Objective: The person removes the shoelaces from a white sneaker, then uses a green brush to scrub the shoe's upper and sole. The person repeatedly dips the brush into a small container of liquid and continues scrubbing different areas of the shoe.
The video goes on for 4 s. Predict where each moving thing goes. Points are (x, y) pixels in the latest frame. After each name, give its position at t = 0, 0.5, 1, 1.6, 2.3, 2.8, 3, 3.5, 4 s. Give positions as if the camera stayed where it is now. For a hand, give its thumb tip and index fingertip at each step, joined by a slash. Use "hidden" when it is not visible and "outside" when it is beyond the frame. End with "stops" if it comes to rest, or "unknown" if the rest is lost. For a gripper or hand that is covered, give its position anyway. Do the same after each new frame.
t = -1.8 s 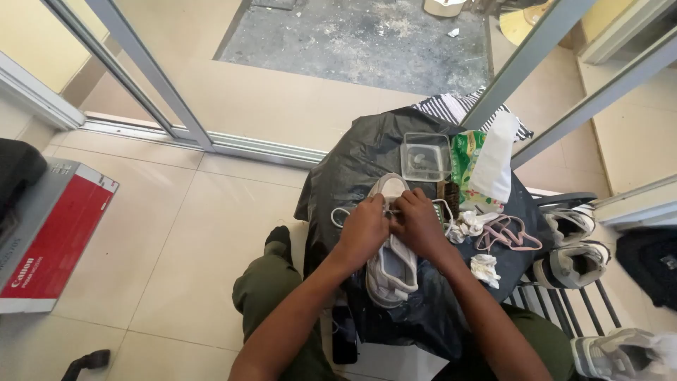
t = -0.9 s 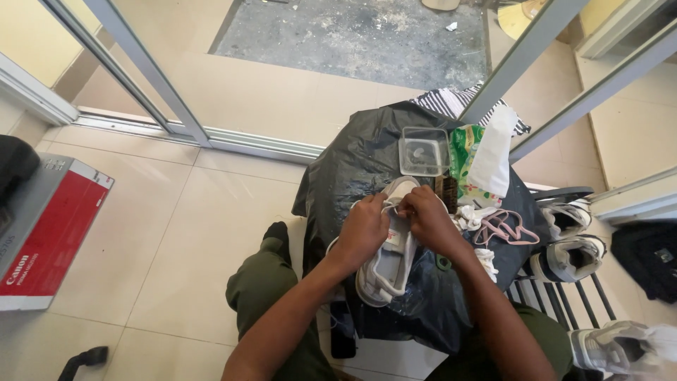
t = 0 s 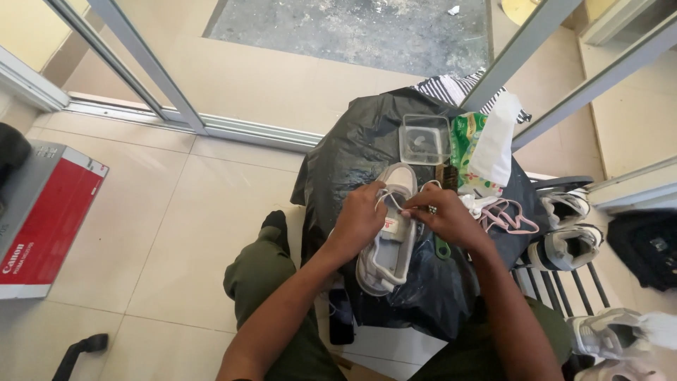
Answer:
white shoelace: (400, 203) (422, 198) (390, 191) (380, 189) (419, 203) (395, 192) (389, 190) (426, 205) (399, 200)
left hand: (380, 203)/(386, 185) (382, 204)/(387, 189) (368, 192)/(368, 195) (383, 218)/(391, 202) (377, 203)/(383, 197) (383, 202)/(380, 198) (384, 201)/(379, 198) (387, 201)/(384, 200) (390, 198)/(387, 199)
right hand: (404, 218)/(399, 212) (439, 183)/(441, 168) (398, 199)/(398, 199) (404, 198)/(404, 198) (445, 199)/(446, 206) (397, 202)/(396, 191) (395, 199)/(398, 193) (460, 210)/(455, 201) (404, 197)/(406, 192)

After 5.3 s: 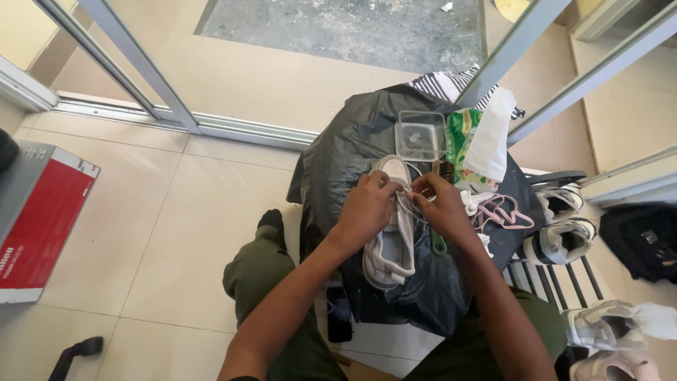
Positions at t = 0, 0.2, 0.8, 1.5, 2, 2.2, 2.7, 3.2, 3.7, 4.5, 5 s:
white shoelace: (408, 201) (408, 204) (431, 188) (424, 190) (418, 186) (425, 187) (440, 180) (404, 200) (445, 178) (420, 186) (443, 173)
left hand: (389, 200)/(398, 192) (387, 202)/(389, 201) (382, 201)/(388, 196) (404, 191)/(407, 189) (403, 175)/(404, 168) (387, 163)/(390, 165) (388, 175)/(391, 173) (399, 185)/(404, 176) (395, 196)/(403, 183) stops
right hand: (408, 196)/(411, 186) (413, 198)/(412, 195) (472, 163)/(469, 167) (436, 177)/(432, 173) (430, 205)/(427, 191) (457, 189)/(453, 179) (500, 166)/(503, 153) (407, 187)/(403, 183) (491, 170)/(491, 170) (437, 182)/(439, 171) (404, 191)/(399, 184)

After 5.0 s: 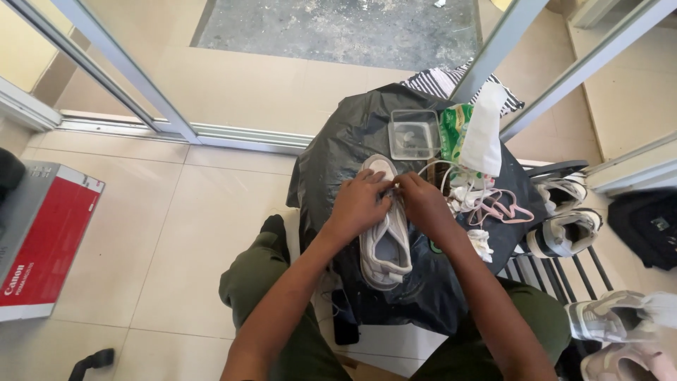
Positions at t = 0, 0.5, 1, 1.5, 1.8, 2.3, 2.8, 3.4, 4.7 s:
white shoelace: (436, 171) (454, 174) (473, 195) (454, 188) (466, 183) (625, 185) (605, 176) (506, 204) (506, 204)
green scrub brush: (435, 247) (435, 247) (435, 247) (435, 247) (435, 247) (435, 247) (435, 247) (435, 247) (445, 218)
left hand: (386, 198)/(394, 184) (384, 199)/(395, 187) (392, 230)/(381, 195) (389, 230)/(379, 202) (389, 228)/(379, 201) (393, 230)/(379, 203) (393, 230)/(380, 206) (383, 224)/(373, 207) (360, 216)/(361, 209)
right hand: (398, 191)/(393, 184) (479, 175)/(478, 172) (526, 205)/(515, 189) (461, 207)/(473, 180) (493, 181)/(488, 177) (663, 174)/(673, 169) (660, 151)/(656, 149) (394, 231)/(407, 220) (426, 238)/(439, 231)

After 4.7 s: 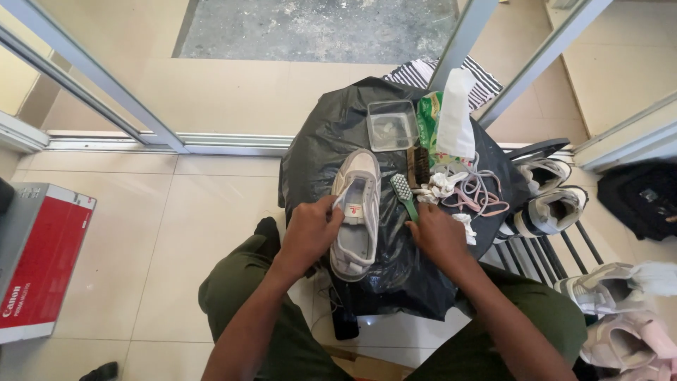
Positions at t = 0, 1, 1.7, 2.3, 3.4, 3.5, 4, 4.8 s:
green scrub brush: (407, 201) (422, 148) (433, 127) (416, 104) (423, 118) (423, 122) (402, 124) (397, 131)
left hand: (337, 209)/(338, 201) (347, 193)/(344, 190) (361, 110)/(358, 107) (369, 103)/(366, 96) (369, 106)/(372, 101) stops
right hand: (408, 226)/(420, 218) (443, 172)/(443, 168) (437, 160)/(440, 152) (426, 150)/(426, 146) (426, 156)/(427, 153) (426, 159)/(426, 155) (424, 146)/(418, 143) (429, 157)/(413, 140)

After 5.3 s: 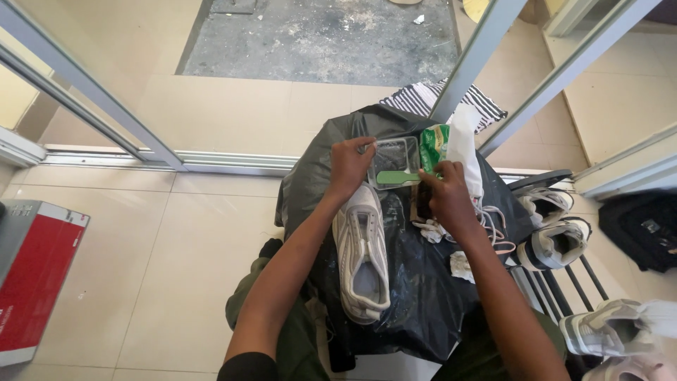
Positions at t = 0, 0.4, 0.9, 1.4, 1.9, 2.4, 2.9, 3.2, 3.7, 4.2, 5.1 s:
green scrub brush: (402, 177) (403, 171) (402, 173) (416, 176) (416, 190) (412, 188) (410, 187) (414, 192) (357, 249) (358, 257) (351, 252)
left hand: (373, 146)/(375, 140) (370, 138)/(372, 133) (370, 137)/(370, 134) (414, 248)/(393, 230) (403, 275)/(384, 250) (402, 272)/(377, 246) (383, 244)/(374, 227) (353, 245)/(361, 228) (327, 234)/(347, 227) (334, 239)/(346, 224) (331, 236)/(340, 224)
right hand: (434, 187)/(421, 177) (436, 179)/(422, 172) (427, 177)/(424, 175) (437, 186)/(433, 186) (428, 205)/(429, 204) (421, 212)/(418, 195) (422, 200)/(420, 194) (426, 199)/(423, 196) (365, 287)/(358, 261) (363, 296)/(361, 269) (352, 297)/(350, 265)

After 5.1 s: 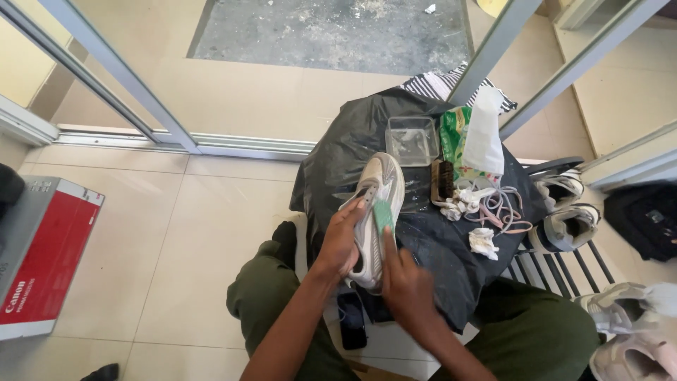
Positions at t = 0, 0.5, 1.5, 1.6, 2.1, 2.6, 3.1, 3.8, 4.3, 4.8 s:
green scrub brush: (384, 220) (380, 232) (375, 245) (387, 210) (389, 192) (381, 199) (380, 212) (384, 229) (386, 227) (396, 207)
left hand: (365, 205)/(372, 195) (364, 205)/(370, 197) (359, 205)/(369, 197) (363, 207)/(374, 199) (362, 203)/(378, 196) (362, 208)/(374, 195) (359, 206)/(369, 194) (358, 205)/(370, 198) (355, 204)/(368, 197) (351, 205)/(364, 202)
right hand: (384, 263)/(383, 232) (383, 272)/(377, 244) (385, 284)/(381, 256) (394, 243)/(393, 219) (396, 227)/(390, 199) (391, 234)/(383, 205) (392, 250)/(386, 221) (400, 264)/(394, 240) (402, 258)/(394, 239) (407, 240)/(399, 218)

